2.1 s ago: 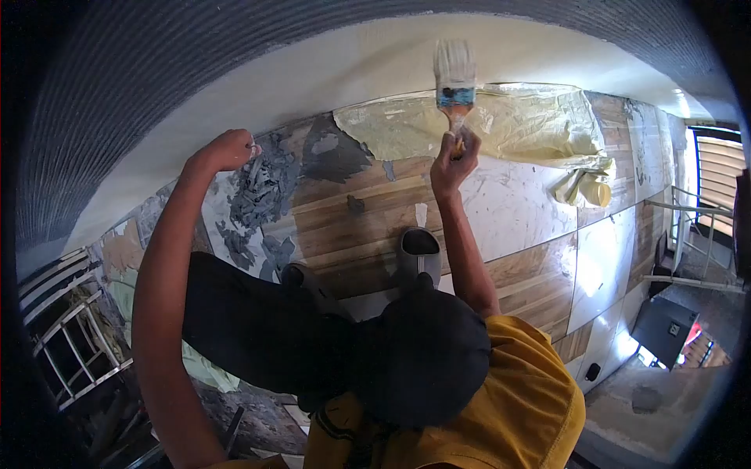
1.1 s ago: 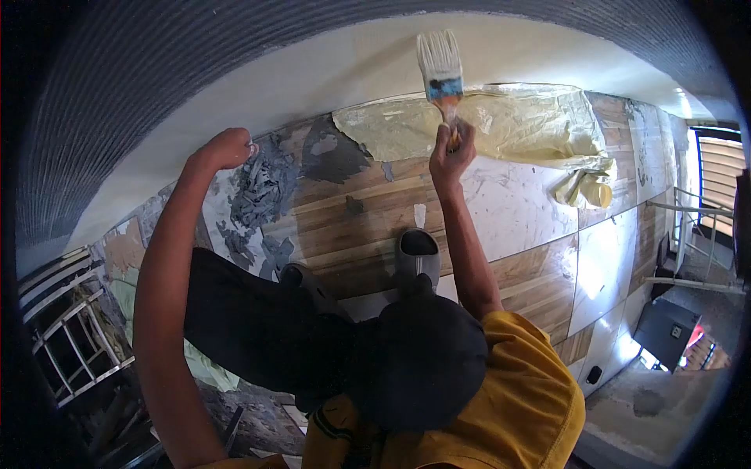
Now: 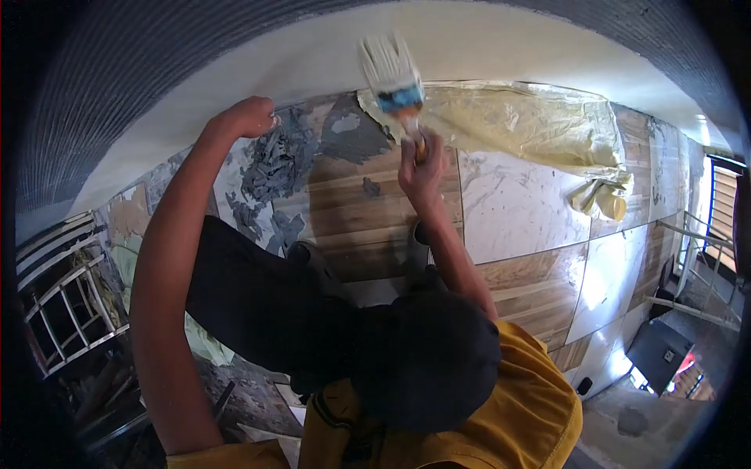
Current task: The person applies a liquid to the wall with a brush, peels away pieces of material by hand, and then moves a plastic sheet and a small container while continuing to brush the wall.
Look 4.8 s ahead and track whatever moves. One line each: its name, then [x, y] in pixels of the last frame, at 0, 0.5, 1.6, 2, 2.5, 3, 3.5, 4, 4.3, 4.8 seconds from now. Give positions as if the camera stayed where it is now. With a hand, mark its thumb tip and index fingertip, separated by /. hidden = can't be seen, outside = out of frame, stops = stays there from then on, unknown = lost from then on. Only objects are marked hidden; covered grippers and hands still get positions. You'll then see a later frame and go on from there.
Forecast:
paintbrush with blue ferrule: [401, 102] [406, 106] [443, 107] [423, 110] [390, 73] [395, 94] [398, 107] [412, 123] [415, 95] [437, 100]
left hand: [280, 121]/[264, 122] [280, 122]/[267, 122] [282, 121]/[268, 119] [275, 117]/[262, 117] [267, 116]/[261, 117] [264, 120]/[256, 119] [266, 124]/[256, 122] [267, 113]/[261, 114] [260, 118]/[256, 117] [267, 118]/[259, 118]
right hand: [407, 140]/[418, 131] [410, 142]/[418, 140] [445, 143]/[450, 140] [427, 137]/[434, 136] [397, 110]/[402, 105] [399, 121]/[400, 128] [405, 128]/[409, 137] [427, 144]/[420, 151] [427, 111]/[419, 118] [452, 135]/[437, 137]

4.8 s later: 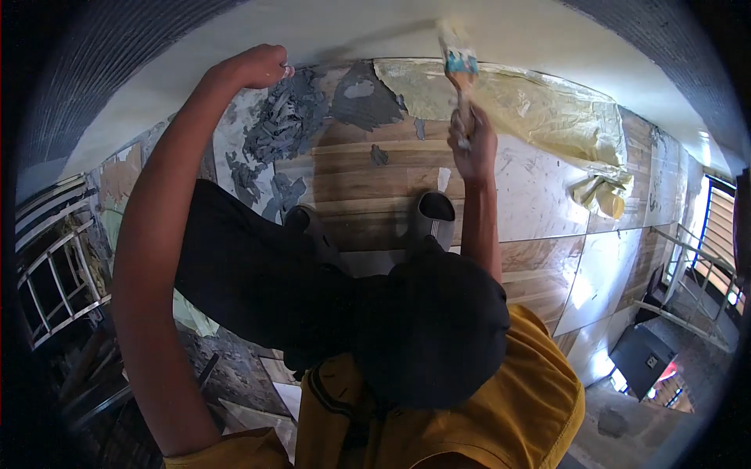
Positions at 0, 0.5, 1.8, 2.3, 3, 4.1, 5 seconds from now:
paintbrush with blue ferrule: [461, 72] [421, 44] [418, 53] [428, 39] [602, 223] [611, 233] [639, 215]
left hand: [285, 71]/[276, 71] [283, 71]/[274, 71] [317, 60]/[304, 70] [292, 69]/[290, 73] [312, 69]/[315, 73] [525, 188]/[530, 184] [578, 200]/[580, 192]
right hand: [472, 107]/[457, 107] [421, 78]/[430, 76] [425, 81]/[421, 93] [433, 79]/[428, 92] [586, 238]/[586, 244] [595, 215]/[594, 226] [625, 210]/[621, 215]

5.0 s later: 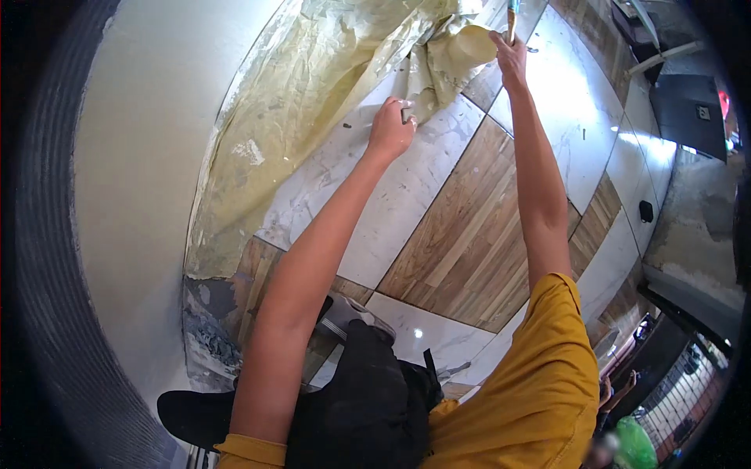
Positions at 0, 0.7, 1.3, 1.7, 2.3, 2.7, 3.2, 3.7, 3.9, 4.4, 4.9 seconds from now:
paintbrush with blue ferrule: [513, 12] [486, 39] [430, 104] [417, 135] [316, 240] [316, 251] [373, 244] [362, 238] [363, 239] [379, 227] [372, 236]
small yellow paint cup: [474, 46] [448, 84] [390, 156] [362, 179] stops
small crumpled yellow plastic sheet: [434, 74] [413, 114] [358, 180] [333, 204] [321, 207] [333, 191] [328, 203] stops
left hand: [413, 119]/[407, 106] [388, 180]/[387, 167] [330, 250]/[328, 236] [302, 272]/[300, 261] [307, 267]/[303, 252] [316, 260]/[317, 254] [276, 272]/[276, 259] [226, 323]/[223, 313] [210, 341]/[206, 331] [202, 353]/[197, 347] [203, 353]/[199, 348]
right hand: [491, 32]/[496, 41] [467, 74]/[470, 77] [408, 147]/[415, 145] [392, 176]/[389, 170] [317, 268]/[310, 251] [320, 278]/[323, 269] [395, 272]/[409, 264] [383, 262]/[395, 253] [384, 262]/[394, 253] [398, 258]/[405, 251] [406, 252]/[405, 254]

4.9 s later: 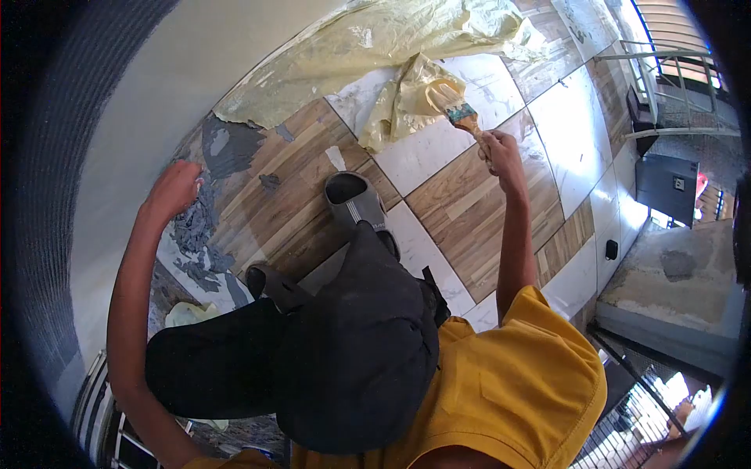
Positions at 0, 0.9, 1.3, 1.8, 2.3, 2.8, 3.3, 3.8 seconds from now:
paintbrush with blue ferrule: [461, 116] [460, 117] [455, 126] [269, 101] [194, 87] [235, 108] [213, 101] [181, 104]
left hand: [199, 181]/[196, 174] [194, 180]/[191, 175] [191, 184]/[189, 178] [147, 248]/[144, 239] [146, 255]/[145, 244] [151, 232]/[150, 224] [189, 201]/[192, 198] [167, 233]/[157, 230]
right hand: [485, 133]/[478, 141] [485, 142]/[475, 143] [460, 153]/[453, 149] [279, 126]/[277, 119] [210, 116]/[216, 107] [253, 131]/[257, 130] [226, 130]/[236, 131] [200, 129]/[210, 128]

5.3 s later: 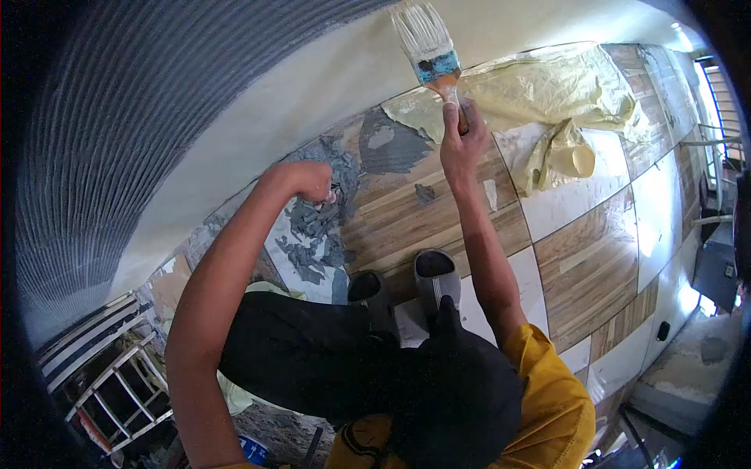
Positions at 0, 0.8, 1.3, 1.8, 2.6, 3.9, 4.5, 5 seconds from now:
paintbrush with blue ferrule: [438, 70] [413, 71] [391, 91] [430, 104] [416, 112] [395, 85] [409, 110] [425, 105]
left hand: [334, 200]/[316, 199] [335, 199]/[318, 199] [336, 199]/[320, 201] [335, 198]/[319, 198] [335, 199]/[320, 192] [315, 196]/[304, 190] [315, 196]/[302, 189] [315, 200]/[302, 196]
right hand: [450, 102]/[453, 105] [431, 102]/[435, 106] [415, 121]/[420, 124] [441, 128]/[444, 135] [428, 139]/[431, 145] [409, 119]/[414, 124] [426, 132]/[431, 137] [435, 126]/[440, 135]

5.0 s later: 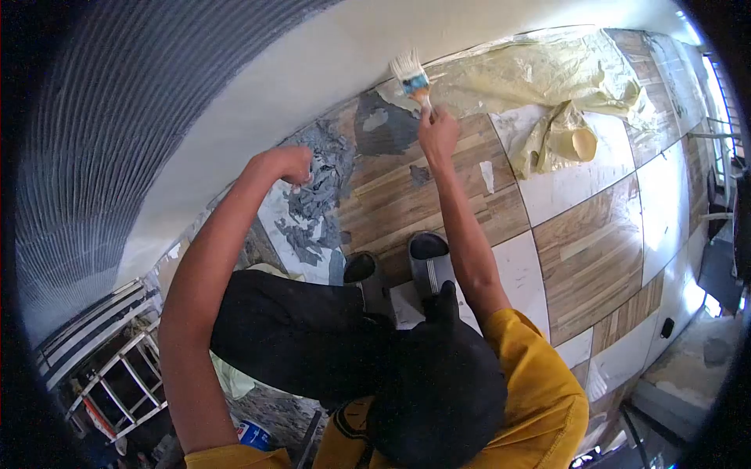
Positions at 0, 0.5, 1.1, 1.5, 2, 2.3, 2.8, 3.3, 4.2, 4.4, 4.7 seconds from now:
paintbrush with blue ferrule: [415, 86] [406, 75] [408, 52] [395, 81] [413, 116] [430, 107] [424, 71] [398, 70] [442, 103] [442, 78] [459, 73]
right hand: [426, 106]/[432, 115] [417, 97]/[422, 108] [421, 84]/[424, 87] [411, 115]/[417, 117] [422, 135]/[428, 137] [443, 124]/[435, 135] [442, 98]/[435, 107] [410, 88]/[407, 103] [460, 120]/[449, 132] [451, 96]/[449, 109] [476, 95]/[465, 107]

